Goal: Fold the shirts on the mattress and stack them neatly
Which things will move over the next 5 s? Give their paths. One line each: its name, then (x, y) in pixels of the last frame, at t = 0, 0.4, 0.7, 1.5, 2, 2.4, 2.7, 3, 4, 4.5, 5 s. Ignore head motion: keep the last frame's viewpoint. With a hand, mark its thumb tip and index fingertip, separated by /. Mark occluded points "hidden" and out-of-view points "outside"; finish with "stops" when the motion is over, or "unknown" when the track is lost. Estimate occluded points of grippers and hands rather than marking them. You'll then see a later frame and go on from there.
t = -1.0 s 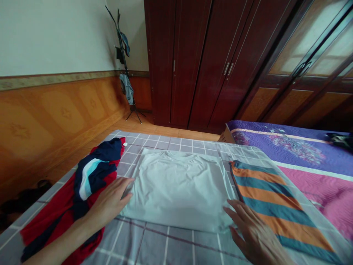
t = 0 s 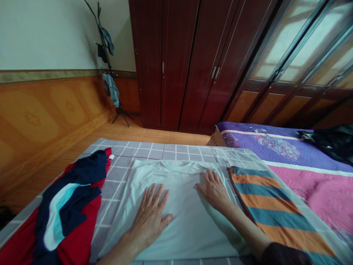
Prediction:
light grey T-shirt: (179, 208) (178, 202) (175, 204) (181, 197) (179, 195) (181, 195) (181, 196) (182, 201) (180, 202) stops
left hand: (170, 214)/(170, 191) (171, 215)/(170, 191) (170, 211)/(169, 189) (165, 180)/(163, 167) (167, 180)/(168, 171) (172, 185)/(173, 171) (172, 186)/(174, 173) (172, 186)/(174, 173) (175, 191)/(178, 176) (172, 189)/(171, 173) (133, 239)/(140, 209)
right hand: (195, 187)/(198, 174) (188, 189)/(189, 175) (175, 202)/(174, 184) (176, 202)/(175, 185) (176, 202)/(176, 188) (175, 211)/(170, 192) (175, 210)/(170, 191) (184, 216)/(179, 194) (182, 186)/(181, 170) (187, 179)/(188, 166) (188, 201)/(187, 183)

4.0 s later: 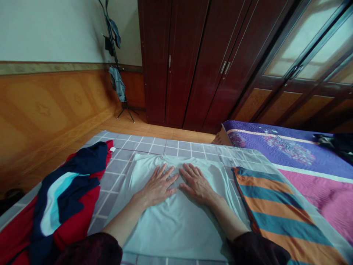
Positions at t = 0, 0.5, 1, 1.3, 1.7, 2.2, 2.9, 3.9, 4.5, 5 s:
light grey T-shirt: (179, 200) (180, 199) (178, 199) (181, 201) (178, 202) (175, 207) (175, 203) (145, 196) (146, 200) (150, 197)
left hand: (175, 189)/(178, 173) (171, 185)/(172, 169) (128, 233)/(137, 204) (103, 256)/(126, 235) (96, 245)/(109, 250) (113, 214)/(123, 212) (111, 208)/(119, 210) (112, 198)/(120, 194) (103, 227)/(116, 192) (111, 232)/(114, 206)
right hand: (182, 184)/(182, 168) (188, 176)/(190, 164) (188, 200)/(188, 180) outside/(236, 240) (259, 255)/(245, 241) outside/(267, 262) (245, 241)/(247, 242) (116, 237)/(107, 226) (182, 251)/(174, 255) (186, 247)/(180, 258)

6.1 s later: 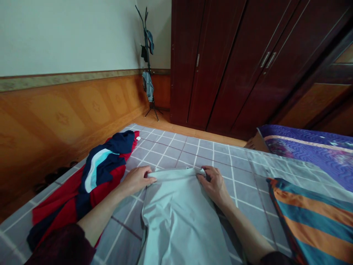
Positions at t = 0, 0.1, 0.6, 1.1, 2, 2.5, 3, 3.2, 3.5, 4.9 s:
light grey T-shirt: (182, 217) (182, 216) (182, 219) (181, 227) (181, 230) (191, 213) (188, 203) stops
left hand: (156, 179)/(151, 179) (157, 175)/(153, 176) (160, 170)/(159, 162) (169, 188)/(173, 173) (163, 170)/(161, 168) (164, 171)/(163, 173) (149, 226)/(145, 222) (148, 219)/(144, 222) (150, 221)/(145, 217) (134, 230)/(135, 227)
right hand: (199, 174)/(199, 177) (201, 173)/(201, 176) (208, 172)/(206, 172) (188, 189)/(193, 171) (206, 175)/(208, 176) (212, 173)/(212, 168) (192, 263)/outside outside outside outside

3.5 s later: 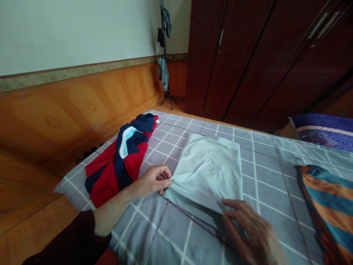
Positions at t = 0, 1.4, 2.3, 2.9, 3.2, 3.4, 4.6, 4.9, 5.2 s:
left hand: (173, 183)/(168, 181) (160, 189)/(161, 187) (165, 180)/(165, 184) (171, 181)/(168, 180) (171, 190)/(174, 181) (169, 189)/(174, 180) (189, 193)/(191, 193) (204, 188)/(203, 190) (210, 192)/(212, 184)
right hand: (227, 221)/(221, 222) (224, 224)/(217, 227) (224, 224)/(221, 230) (225, 225)/(221, 227) (225, 224)/(221, 228) (226, 224)/(222, 230) (224, 227)/(229, 240) (223, 228)/(228, 236) (224, 227)/(231, 235)

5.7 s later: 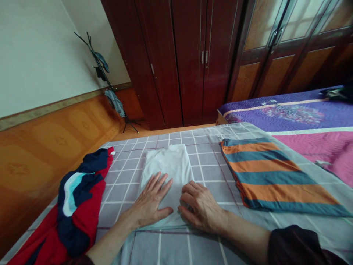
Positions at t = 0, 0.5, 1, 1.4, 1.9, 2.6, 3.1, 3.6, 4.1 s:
right hand: (181, 207)/(187, 209) (182, 207)/(187, 208) (186, 202)/(188, 205) (185, 206)/(187, 208) (179, 213)/(178, 205) (183, 212)/(188, 215) (171, 178)/(170, 160) (185, 222)/(180, 191) (187, 252)/(181, 208)

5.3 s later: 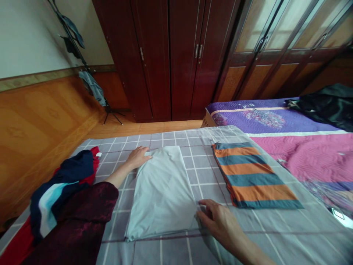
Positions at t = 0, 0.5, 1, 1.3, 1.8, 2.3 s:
light grey T-shirt: (162, 191) (159, 192) (170, 191) (208, 192) (262, 174) (260, 174)
left hand: (151, 156)/(150, 151) (152, 156)/(150, 155) (164, 159)/(162, 155) (192, 151)/(189, 147) (240, 138)/(233, 135) (253, 213)/(256, 207)
right hand: (201, 211)/(199, 204) (195, 219)/(196, 223) (204, 222)/(195, 212) (259, 223)/(239, 202) (324, 205)/(301, 183) (305, 202)/(289, 192)

